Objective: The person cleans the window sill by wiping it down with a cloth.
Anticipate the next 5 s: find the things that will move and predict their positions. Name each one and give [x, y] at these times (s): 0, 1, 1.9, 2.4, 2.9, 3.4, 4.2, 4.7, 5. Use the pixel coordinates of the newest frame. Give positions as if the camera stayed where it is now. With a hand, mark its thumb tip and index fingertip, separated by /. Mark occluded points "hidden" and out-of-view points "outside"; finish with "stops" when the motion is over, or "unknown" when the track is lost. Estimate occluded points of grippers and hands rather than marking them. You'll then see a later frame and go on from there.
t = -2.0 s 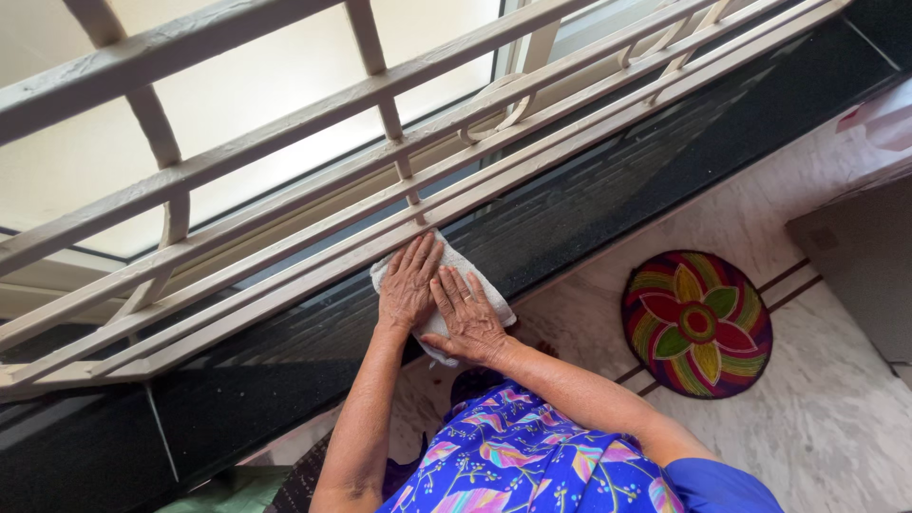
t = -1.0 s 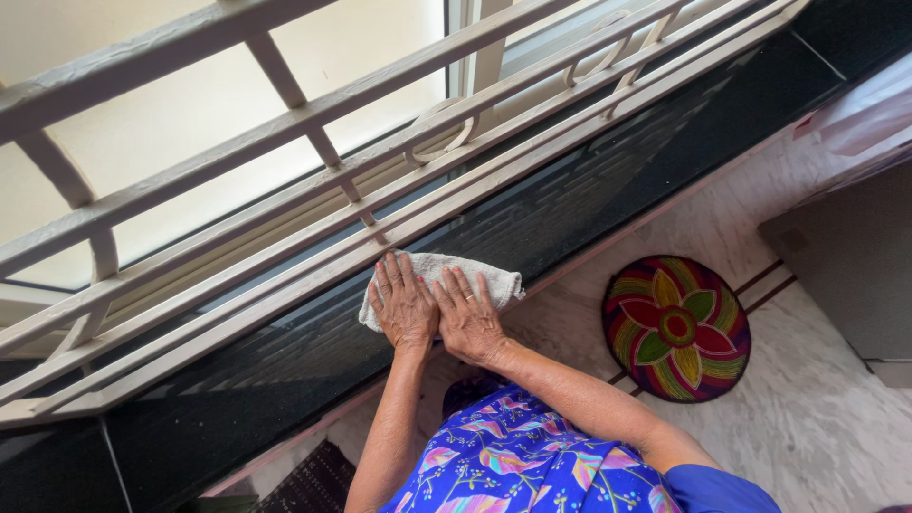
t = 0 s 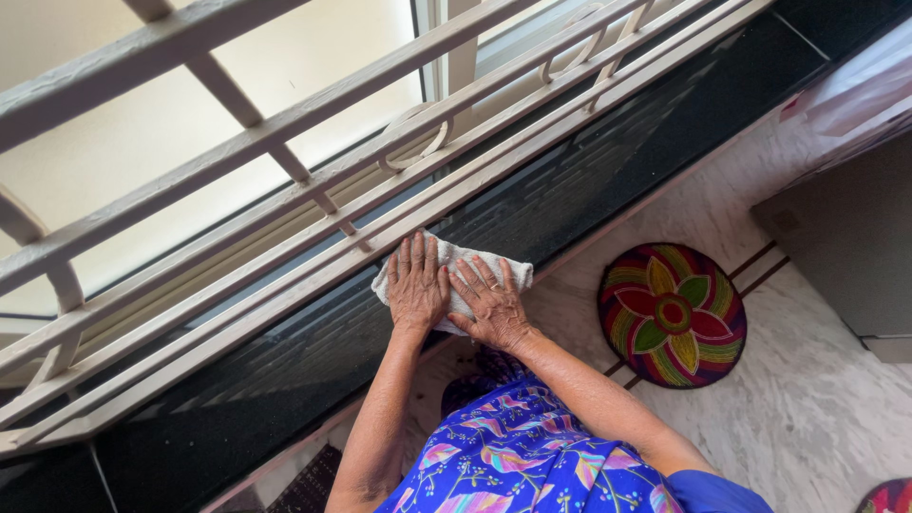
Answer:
white cleaning cloth: [450, 281] [484, 259] [537, 224] [554, 214] [563, 204] [573, 198] [605, 177] [627, 162] [637, 154]
left hand: [445, 269]/[430, 237] [480, 246]/[469, 215] [533, 211]/[520, 181] [551, 200]/[536, 171] [562, 192]/[550, 163] [574, 185]/[564, 156] [606, 164]/[598, 135] [628, 148]/[620, 120] [637, 141]/[629, 114]
right hand: [449, 318]/[452, 273] [479, 294]/[487, 249] [533, 258]/[539, 215] [551, 247]/[555, 205] [560, 238]/[566, 197] [569, 228]/[578, 191] [600, 207]/[610, 171] [621, 190]/[632, 156] [632, 182]/[642, 148]

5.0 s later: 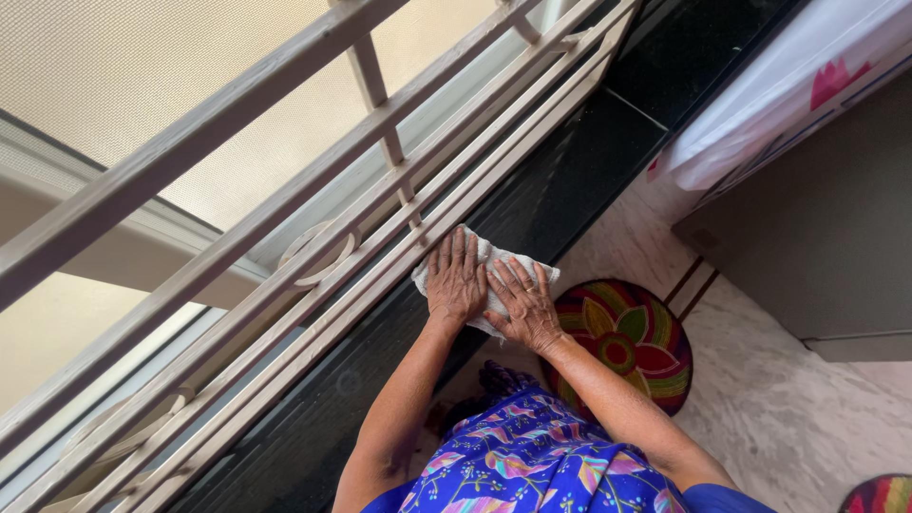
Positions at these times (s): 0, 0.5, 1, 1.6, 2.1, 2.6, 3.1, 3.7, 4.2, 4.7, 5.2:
white cleaning cloth: [484, 279] [502, 265] [519, 245] [538, 223] [552, 207] [571, 188] [592, 165] [614, 143] [617, 138] [610, 143] [605, 163]
left hand: [482, 266]/[471, 235] [498, 251]/[486, 220] [516, 231]/[503, 210] [542, 209]/[531, 184] [556, 194]/[547, 169] [573, 175]/[565, 148] [595, 151]/[587, 124] [618, 126]/[611, 99] [620, 119]/[613, 93] [617, 135]/[611, 107] [604, 171]/[596, 142]
right hand: [482, 315]/[489, 272] [501, 301]/[505, 255] [519, 285]/[523, 239] [538, 258]/[547, 216] [551, 243]/[561, 201] [570, 223]/[578, 182] [590, 199]/[598, 162] [611, 173]/[620, 137] [612, 168]/[623, 131] [611, 168]/[622, 132] [610, 186]/[615, 158]

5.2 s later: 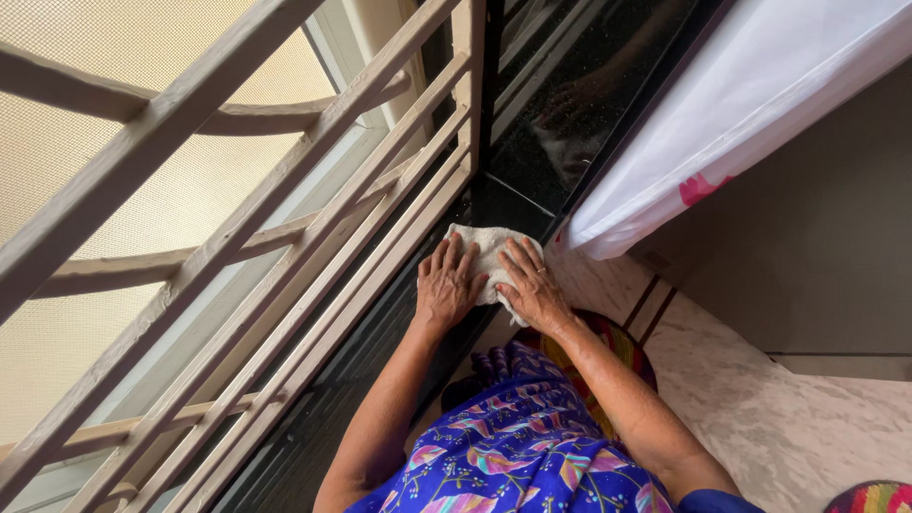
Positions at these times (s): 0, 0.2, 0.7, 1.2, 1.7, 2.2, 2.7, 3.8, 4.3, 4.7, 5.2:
white cleaning cloth: [487, 264] [481, 273] [472, 260] [450, 218] [446, 216] [437, 227] [433, 233] [406, 263] [393, 279] [379, 300] [360, 329]
left hand: [485, 277]/[473, 243] [479, 286]/[466, 257] [475, 273]/[464, 262] [444, 237]/[438, 205] [442, 232]/[434, 207] [428, 245]/[424, 214] [427, 252]/[420, 222] [406, 282]/[396, 258] [389, 302]/[381, 276] [379, 317]/[368, 298] [360, 346]/[346, 327]
right hand: [497, 286]/[500, 253] [494, 297]/[495, 266] [496, 268]/[483, 248] [476, 212]/[454, 200] [465, 201]/[444, 189] [451, 214]/[432, 204] [447, 219]/[428, 211] [422, 253]/[401, 246] [408, 269]/[386, 262] [397, 290]/[370, 284] [379, 317]/[351, 312]

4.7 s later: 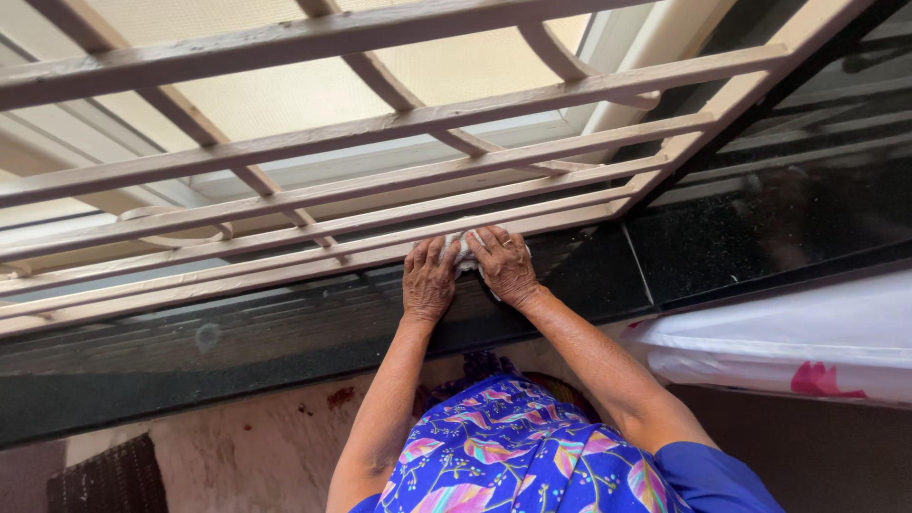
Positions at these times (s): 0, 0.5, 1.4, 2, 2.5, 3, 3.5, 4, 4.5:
white cleaning cloth: [463, 251] [432, 260] [391, 268] [381, 268] [363, 278] [353, 275] [334, 275] [307, 281] [265, 290]
left hand: [451, 263]/[456, 242] [421, 272]/[425, 249] [381, 283]/[383, 263] [374, 287]/[370, 267] [356, 288]/[361, 274] [342, 290]/[346, 267] [329, 294]/[326, 264] [297, 289]/[298, 264] [249, 302]/[243, 274]
right hand: [482, 255]/[468, 234] [452, 263]/[437, 242] [410, 272]/[393, 252] [394, 276]/[379, 258] [367, 290]/[356, 265] [369, 289]/[353, 263] [349, 294]/[332, 270] [321, 295]/[305, 271] [281, 308]/[257, 284]

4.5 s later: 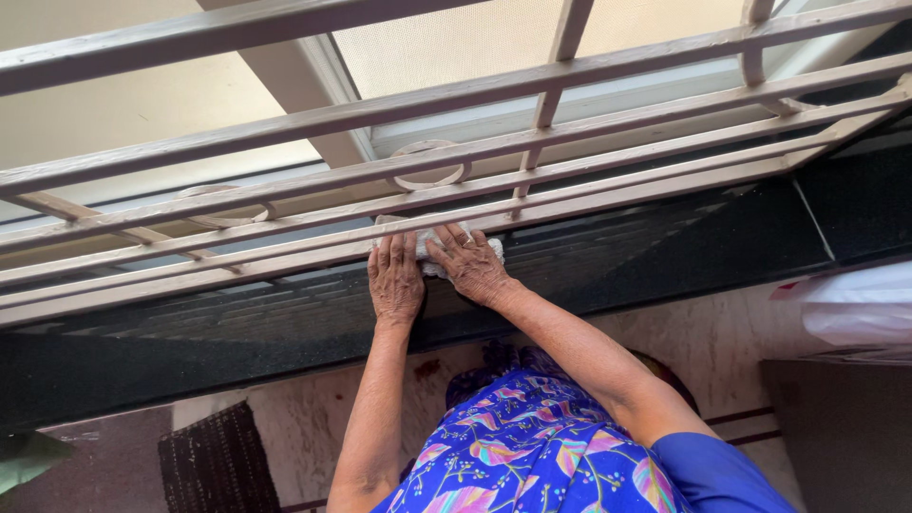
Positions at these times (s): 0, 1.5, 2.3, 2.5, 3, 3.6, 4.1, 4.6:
white cleaning cloth: [432, 247] [468, 238] [392, 256] [375, 262] [344, 265] [310, 273] [290, 278] [282, 283]
left hand: [412, 260]/[411, 231] [456, 250]/[460, 219] [377, 270]/[374, 241] [359, 276]/[356, 246] [334, 282]/[325, 251] [299, 292]/[288, 261] [279, 295]/[272, 269] [261, 300]/[259, 282]
right hand: [447, 265]/[428, 240] [484, 240]/[466, 214] [404, 261]/[387, 236] [385, 268]/[368, 242] [354, 273]/[336, 249] [319, 282]/[299, 258] [308, 288]/[280, 271] [317, 296]/[287, 276]

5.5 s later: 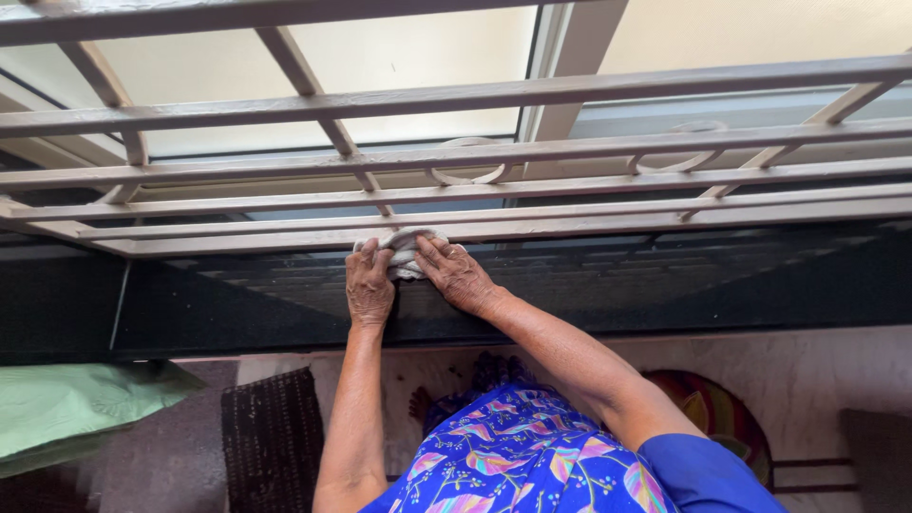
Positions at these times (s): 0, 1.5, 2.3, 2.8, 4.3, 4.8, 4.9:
white cleaning cloth: [402, 252] [344, 239] [344, 242] [333, 241] [238, 243] [212, 247] [206, 246]
left hand: [381, 263]/[391, 253] [339, 258]/[323, 226] [334, 252]/[330, 223] [322, 260]/[315, 224] [227, 266]/[217, 230] [204, 266]/[190, 232] [200, 266]/[186, 232]
right hand: [433, 273]/[418, 254] [352, 265]/[345, 234] [362, 265]/[344, 235] [347, 264]/[330, 234] [251, 272]/[233, 241] [223, 273]/[207, 243] [218, 274]/[203, 243]

